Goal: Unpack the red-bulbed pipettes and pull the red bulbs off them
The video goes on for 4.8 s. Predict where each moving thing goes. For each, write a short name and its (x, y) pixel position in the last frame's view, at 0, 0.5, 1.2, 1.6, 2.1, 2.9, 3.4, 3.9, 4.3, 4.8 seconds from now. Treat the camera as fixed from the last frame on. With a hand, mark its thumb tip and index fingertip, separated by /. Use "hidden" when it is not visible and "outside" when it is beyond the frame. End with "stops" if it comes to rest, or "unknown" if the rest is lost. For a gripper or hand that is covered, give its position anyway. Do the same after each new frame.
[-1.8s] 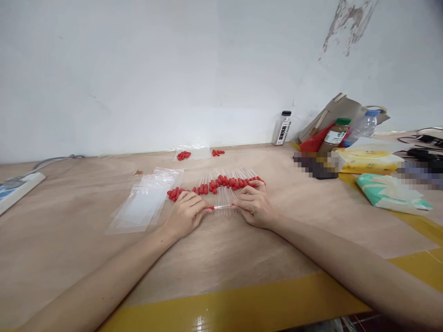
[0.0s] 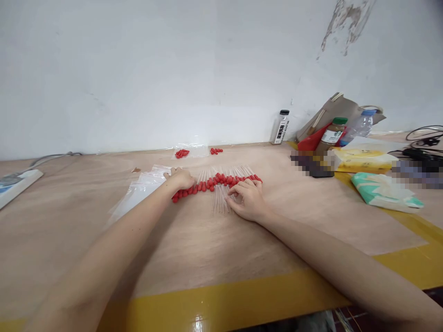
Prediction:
red rubber bulb: hidden hidden (203, 202) (202, 208) (196, 208) (168, 182) hidden hidden hidden hidden
clear pipette tube: hidden (204, 172) (216, 202) (216, 207) (223, 204) hidden hidden hidden hidden hidden
clear pipette tube: hidden hidden hidden hidden hidden hidden hidden (201, 166) (218, 201) (222, 207)
left hand: (198, 180)/(191, 184) (200, 177)/(194, 184) (207, 204)/(206, 201) (207, 211)/(203, 209) (198, 210)/(196, 212) (180, 180)/(176, 182) (199, 181)/(193, 185) (195, 178)/(194, 183) (207, 205)/(207, 204) (209, 208)/(209, 208)
right hand: (228, 197)/(231, 197) (229, 197)/(230, 196) (218, 202)/(218, 202) (221, 207)/(222, 208) (230, 203)/(230, 204) (212, 200)/(215, 206) (201, 210)/(212, 203) (228, 185)/(228, 179) (223, 203)/(220, 195) (225, 205)/(226, 207)

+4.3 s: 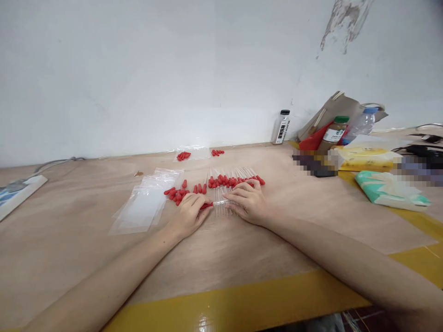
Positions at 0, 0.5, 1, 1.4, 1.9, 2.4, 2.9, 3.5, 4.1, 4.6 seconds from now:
red rubber bulb: (207, 205) (211, 210) (212, 210) (194, 192) (166, 185) hidden hidden hidden hidden hidden
clear pipette tube: (221, 203) (224, 209) (225, 209) (233, 197) hidden hidden hidden hidden hidden hidden
red rubber bulb: hidden hidden hidden hidden hidden hidden (197, 183) (212, 208) (212, 219) (175, 190)
clear pipette tube: hidden hidden hidden hidden hidden hidden (207, 175) (225, 208) (222, 218) (230, 194)
left hand: (210, 207)/(210, 206) (212, 211)/(212, 211) (210, 212)/(212, 212) (191, 195)/(195, 193) (176, 183)/(172, 182) (200, 189)/(193, 185) (202, 183)/(199, 186) (204, 212)/(209, 213) (208, 219)/(209, 223) (174, 192)/(179, 186)
right hand: (226, 205)/(223, 197) (228, 207)/(229, 209) (230, 208)/(231, 209) (240, 197)/(240, 200) (215, 195)/(214, 198) (199, 219)/(211, 207) (229, 199)/(231, 193) (227, 210)/(223, 205) (228, 216)/(228, 218) (233, 198)/(227, 195)

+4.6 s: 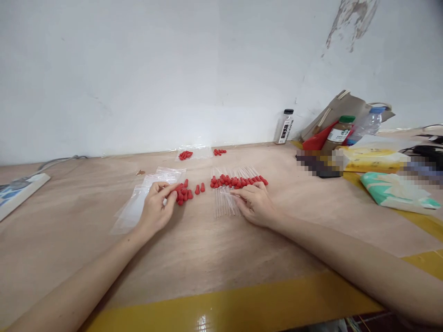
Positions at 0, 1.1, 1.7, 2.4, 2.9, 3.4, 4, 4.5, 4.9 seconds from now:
red rubber bulb: hidden hidden (204, 177) (214, 206) (213, 214) (170, 177) (165, 185) hidden hidden
clear pipette tube: hidden hidden hidden (227, 206) (225, 213) (231, 191) hidden hidden hidden
red rubber bulb: hidden hidden (206, 182) (206, 182) (206, 182) (206, 182) (206, 182) (206, 182) (208, 193)
clear pipette tube: hidden hidden hidden hidden hidden hidden (208, 172) (208, 172) (215, 186)
left hand: (176, 191)/(181, 185) (207, 186)/(202, 185) (204, 179)/(200, 186) (209, 212)/(212, 205) (212, 215)/(208, 217) (169, 181)/(171, 174) (173, 181)/(174, 183) (198, 183)/(194, 182) unknown
right hand: (236, 197)/(230, 195) (205, 210)/(213, 201) (235, 197)/(238, 196) (230, 209)/(225, 203) (232, 212)/(233, 213) (230, 192)/(227, 191) (205, 216)/(214, 205) (231, 194)/(233, 193) (245, 188)/(243, 188)

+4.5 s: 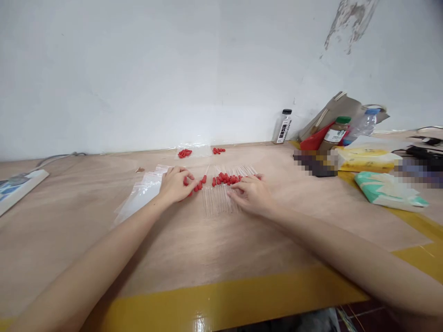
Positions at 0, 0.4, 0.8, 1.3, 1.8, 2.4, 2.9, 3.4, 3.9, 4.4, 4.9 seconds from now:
red rubber bulb: (204, 179) (206, 189) (209, 203) (211, 217) (182, 179) (163, 183) hidden hidden hidden hidden hidden
clear pipette tube: (207, 171) (214, 184) (222, 201) (222, 215) (235, 192) hidden hidden hidden hidden hidden hidden
red rubber bulb: hidden hidden hidden hidden hidden hidden (214, 183) (215, 181) (208, 196) (217, 208) (210, 209)
clear pipette tube: hidden hidden hidden hidden hidden hidden hidden hidden (223, 194) (226, 207) (229, 209)
right hand: (229, 192)/(231, 191) (242, 186)/(241, 187) (227, 207)/(222, 193) (226, 213)/(227, 216) (237, 195)/(233, 193) (213, 199)/(217, 200) (216, 191)/(222, 195) (252, 183)/(250, 186) (236, 199)/(232, 181) (227, 210)/(224, 206) (238, 207)/(238, 210)

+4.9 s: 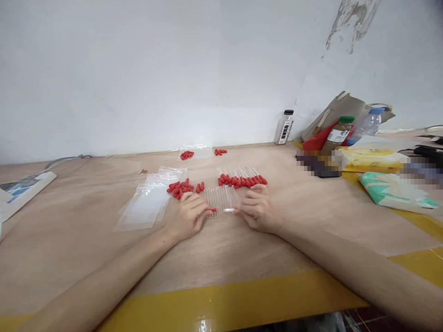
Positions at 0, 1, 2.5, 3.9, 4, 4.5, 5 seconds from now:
red rubber bulb: hidden hidden (215, 200) (174, 180) (170, 183) hidden hidden
clear pipette tube: hidden hidden (230, 200) (240, 192) (238, 199) hidden hidden
red rubber bulb: hidden hidden (214, 183) (214, 183) (214, 183) (214, 183) (206, 179)
left hand: (209, 210)/(207, 214) (192, 186)/(190, 187) (211, 204)/(210, 204) (178, 182)/(175, 176) (180, 183)/(176, 180) (212, 183)/(205, 183) (206, 184)/(203, 187)
right hand: (240, 208)/(240, 211) (246, 197)/(242, 199) (234, 205)/(229, 191) (242, 195)/(242, 197) (238, 201)/(241, 198) (236, 201)/(241, 195) (244, 192)/(245, 176)

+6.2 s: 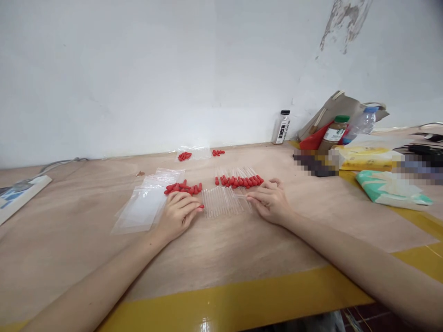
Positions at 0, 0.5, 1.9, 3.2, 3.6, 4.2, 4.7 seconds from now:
red rubber bulb: (200, 208) (162, 181) hidden hidden hidden hidden hidden
red rubber bulb: (217, 181) (217, 181) (201, 188) (192, 191) (168, 180) hidden hidden
clear pipette tube: hidden hidden (215, 181) (239, 190) (239, 195) hidden hidden
left hand: (203, 207)/(206, 207) (164, 183)/(161, 179) (198, 193)/(198, 192) (187, 196)/(192, 191) (166, 182)/(164, 178) (199, 186)/(198, 186) (225, 175)/(220, 180)
right hand: (246, 197)/(244, 199) (239, 201)/(238, 195) (240, 200)/(237, 180) (246, 194)/(242, 193) (243, 195)/(240, 195) (245, 193)/(245, 192) (252, 186)/(250, 188)

